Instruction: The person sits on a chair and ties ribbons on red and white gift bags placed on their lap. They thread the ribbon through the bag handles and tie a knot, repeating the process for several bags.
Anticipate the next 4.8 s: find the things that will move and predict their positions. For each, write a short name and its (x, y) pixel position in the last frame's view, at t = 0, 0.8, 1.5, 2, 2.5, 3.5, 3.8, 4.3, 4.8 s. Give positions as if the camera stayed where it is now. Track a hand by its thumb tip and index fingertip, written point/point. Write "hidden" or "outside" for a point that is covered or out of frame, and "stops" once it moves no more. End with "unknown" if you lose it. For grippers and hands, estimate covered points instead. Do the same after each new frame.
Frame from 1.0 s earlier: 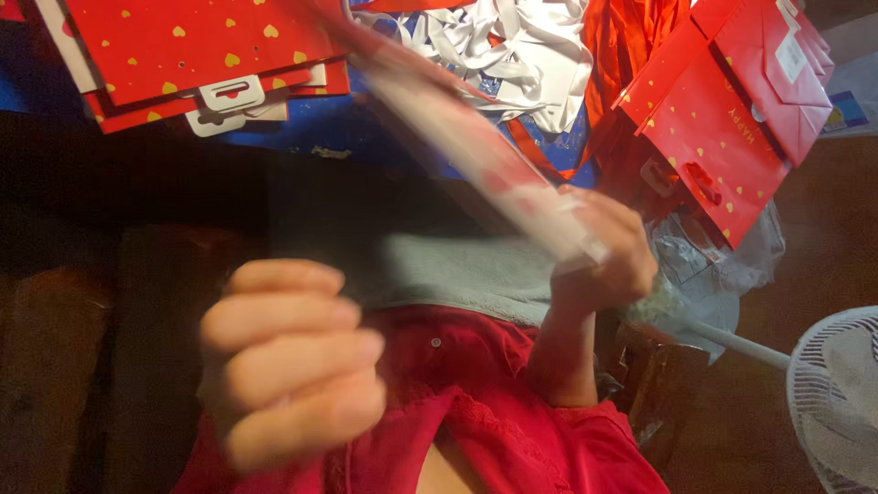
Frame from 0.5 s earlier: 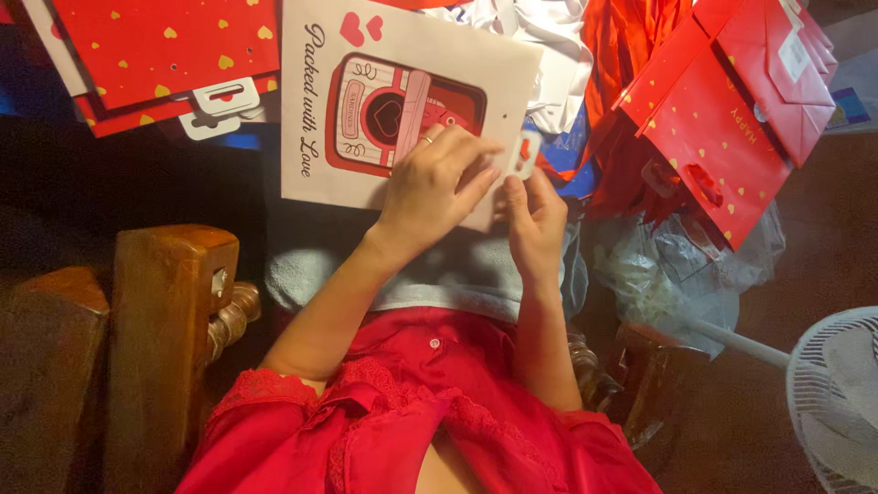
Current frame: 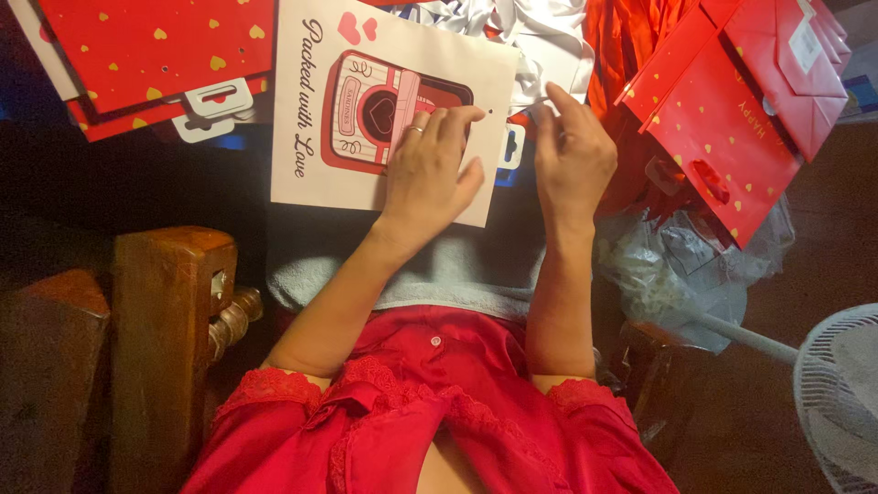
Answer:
white ribbon: hidden hidden (580, 173) (542, 141) (544, 141) (532, 144) (523, 141) (519, 140) (451, 150)
left hand: (485, 164)/(481, 108) (469, 162)/(469, 111) (450, 143)/(459, 110) (444, 160)/(454, 119) (448, 171)/(454, 151) (455, 166)/(462, 161) (432, 134)/(436, 136) (454, 161)/(450, 157) (425, 127)/(428, 121)
right hand: (542, 107)/(549, 88) (567, 119)/(568, 115) (663, 169)/(696, 163) (474, 166)/(472, 156) (468, 169)/(471, 154) (476, 174)/(467, 152) stops

